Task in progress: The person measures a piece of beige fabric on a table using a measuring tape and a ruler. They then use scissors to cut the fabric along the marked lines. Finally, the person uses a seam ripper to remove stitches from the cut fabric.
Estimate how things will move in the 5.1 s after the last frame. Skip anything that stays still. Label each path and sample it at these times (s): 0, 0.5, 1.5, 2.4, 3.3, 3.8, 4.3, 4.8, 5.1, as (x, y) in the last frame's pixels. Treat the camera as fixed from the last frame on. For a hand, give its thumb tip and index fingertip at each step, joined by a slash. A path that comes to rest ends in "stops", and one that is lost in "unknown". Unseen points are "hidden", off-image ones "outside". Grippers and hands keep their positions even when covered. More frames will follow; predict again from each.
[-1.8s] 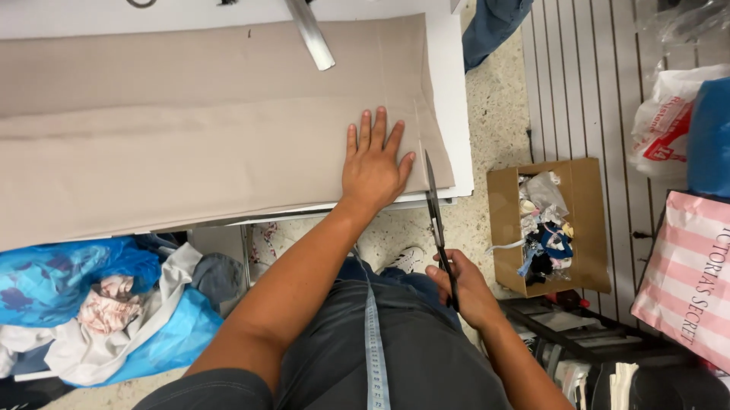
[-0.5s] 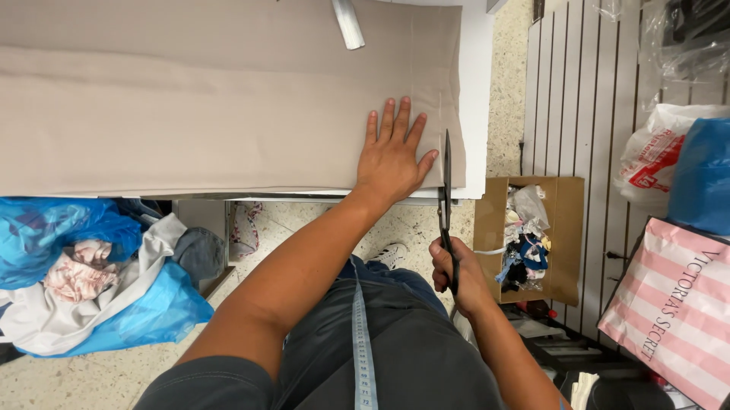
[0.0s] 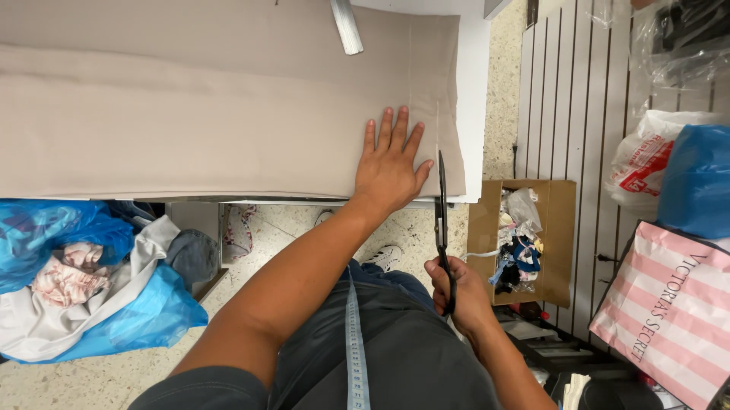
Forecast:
black tailor's scissors: (441, 225) (442, 203) (439, 202) (438, 207) (440, 209) (438, 208) (441, 207) (439, 214) (437, 217)
beige fabric trousers: (234, 100) (234, 100) hidden (226, 114) (230, 121) stops
right hand: (426, 262)/(430, 268) (430, 233)/(428, 241) (424, 238)/(424, 243) (424, 243)/(425, 243) (421, 247)/(427, 246) (419, 247)/(427, 245) (419, 245)/(427, 240) (416, 255)/(424, 251) (417, 255)/(423, 252)

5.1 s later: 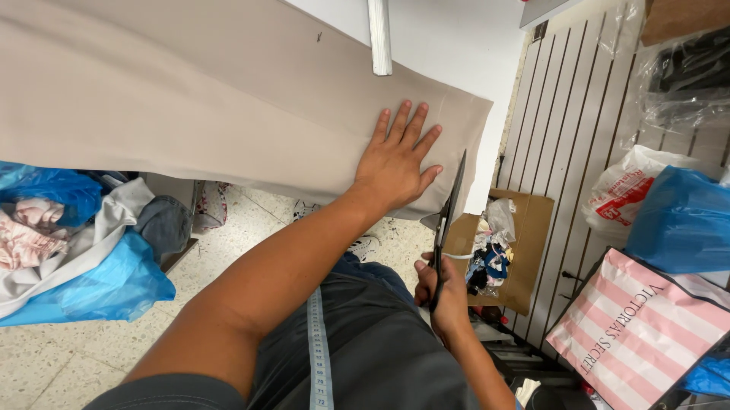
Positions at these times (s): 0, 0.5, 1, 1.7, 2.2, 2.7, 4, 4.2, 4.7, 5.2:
black tailor's scissors: (443, 225) (446, 215) (449, 211) (445, 224) (451, 205) (454, 211) (455, 190) (454, 195) (459, 182) (457, 187)
left hand: (441, 168)/(437, 128) (443, 166)/(438, 126) (445, 171)/(439, 130) (442, 176)/(436, 134) (444, 174)/(439, 131) (441, 186)/(436, 143) stops
right hand: (417, 262)/(422, 258) (417, 251)/(424, 249) (424, 243)/(426, 239) (422, 260)/(426, 258) (428, 239)/(432, 241) (432, 247)/(432, 247) (431, 219)/(435, 225) (427, 228)/(435, 231) (438, 210)/(443, 223) (431, 214)/(439, 225)

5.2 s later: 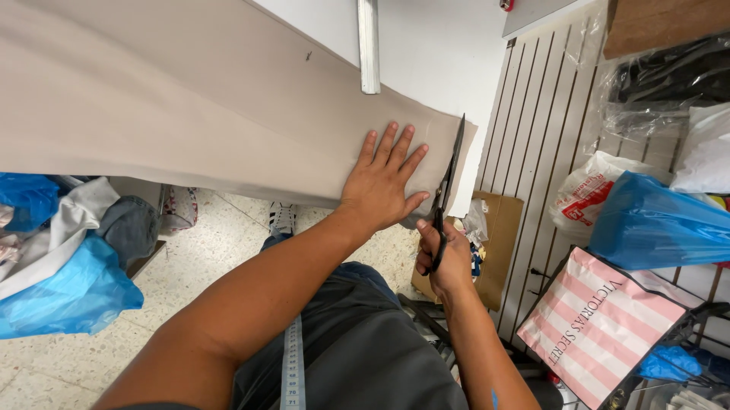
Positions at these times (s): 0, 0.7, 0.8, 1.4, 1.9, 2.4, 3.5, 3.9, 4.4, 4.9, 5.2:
black tailor's scissors: (443, 194) (441, 195) (442, 194) (448, 174) (445, 168) (445, 173) (447, 151) (444, 157) (485, 150) (495, 194) (483, 99)
beige fabric trousers: (228, 100) (180, 77) (186, 79) (196, 77) (185, 68) (189, 62) (182, 60) (182, 76) (180, 89) (180, 89) (175, 67)
narrow beige fabric strip: hidden (451, 156) (451, 156) (451, 156) (451, 156) (451, 156) (451, 156) (451, 156) (439, 167) (403, 29) hidden
left hand: (429, 194)/(424, 147) (448, 143)/(445, 117) (454, 140)/(450, 116) (459, 126)/(448, 113) (451, 121)/(440, 114) (449, 119)/(435, 97) (452, 98)/(446, 103) (451, 103)/(446, 107) (472, 125)/(462, 111) (436, 39)/(435, 4) (437, 126)/(440, 118)
right hand: (418, 220)/(426, 231) (418, 226)/(422, 233) (420, 225)/(423, 231) (430, 209)/(429, 204) (424, 206)/(427, 207) (423, 213)/(427, 211) (424, 191)/(429, 188) (425, 193)/(429, 188) (468, 177)/(466, 167) (484, 227)/(493, 214) (507, 146)/(514, 116)

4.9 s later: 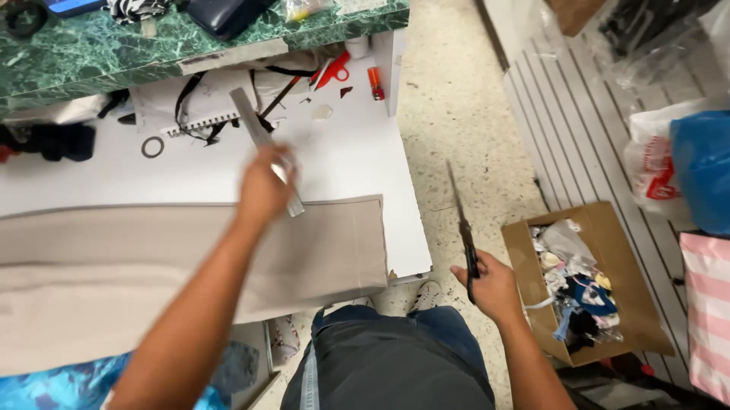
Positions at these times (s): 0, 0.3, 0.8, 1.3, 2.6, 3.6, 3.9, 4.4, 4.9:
black tailor's scissors: (465, 231) (407, 161) (304, 101) stops
beige fabric trousers: (160, 279) (155, 267) (139, 261) (141, 268) (245, 249) (220, 251) (218, 253) (184, 270) (165, 270)
metal ruler: (258, 134) (258, 134) (258, 134) (258, 134) (246, 63) (270, 61) stops
left hand: (299, 166)/(290, 148) (361, 208)/(363, 200) (355, 205)/(350, 196) (355, 275)/(349, 269) (356, 298)/(344, 314) (388, 198)/(377, 197) (374, 205)/(365, 201) (354, 202)/(358, 202) (303, 248)/(282, 228)
right hand: (453, 271)/(467, 253) (423, 194)/(423, 166) (383, 200)/(373, 182) (371, 155)/(369, 154) (284, 80)/(272, 69) (314, 105)/(307, 91) (404, 159)/(392, 153) (333, 80)/(340, 75) (287, 86)/(276, 89)

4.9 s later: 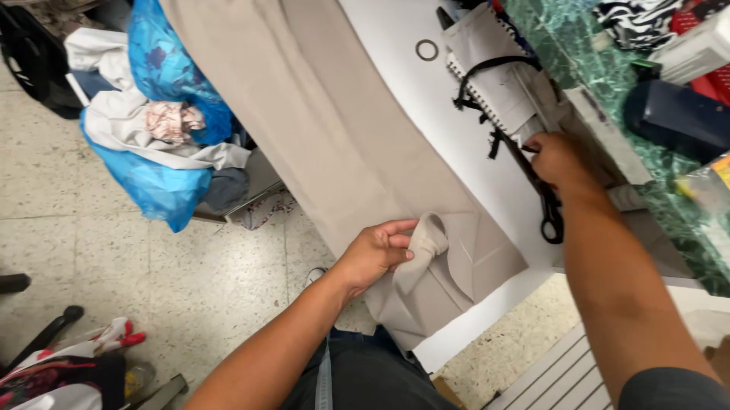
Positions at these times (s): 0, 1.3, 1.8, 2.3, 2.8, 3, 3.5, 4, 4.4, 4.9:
beige fabric trousers: (331, 125) (314, 117) (323, 111) (328, 114) (328, 106) (333, 109) (336, 119) stops
red-tipped seam ripper blade: hidden (472, 330) (445, 309) (448, 308) (445, 292) (453, 292) (450, 307) (457, 310) (450, 311) (456, 309)
left hand: (414, 257)/(419, 224) (400, 253)/(400, 259) (407, 252)/(409, 265) (412, 258)/(414, 271) (403, 251)/(392, 224) (405, 263)/(413, 258) (405, 276)/(414, 270) (405, 282)/(413, 270) (405, 277)/(419, 264) (407, 283)/(418, 280)
right hand: (538, 157)/(528, 145) (447, 353)/(458, 334) (440, 292)/(426, 281) (438, 291)/(429, 283) (435, 277)/(428, 270) (441, 276)/(432, 270) (441, 293)/(430, 284) (446, 295)/(438, 286) (440, 297)/(431, 288) (439, 293)/(431, 285)

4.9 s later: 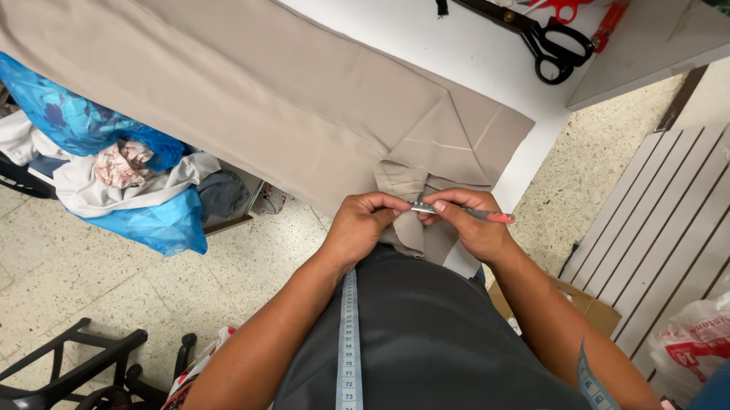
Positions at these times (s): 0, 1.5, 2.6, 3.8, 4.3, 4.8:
beige fabric trousers: (234, 77) (247, 94) (181, 72) (222, 56) (188, 29) (130, 7)
red-tipped seam ripper blade: (462, 212) (504, 212) (485, 73) (432, 177) (445, 184) (367, 154)
left hand: (399, 210)/(409, 202) (412, 233)/(411, 174) (307, 195)/(302, 160) (397, 183)/(393, 183) (393, 124)/(373, 132) (324, 131)/(333, 128)
right hand: (435, 205)/(425, 199) (502, 199)/(475, 210) (462, 94)/(483, 77) (432, 194)/(420, 178) (434, 182)/(429, 170) (354, 149)/(348, 150)

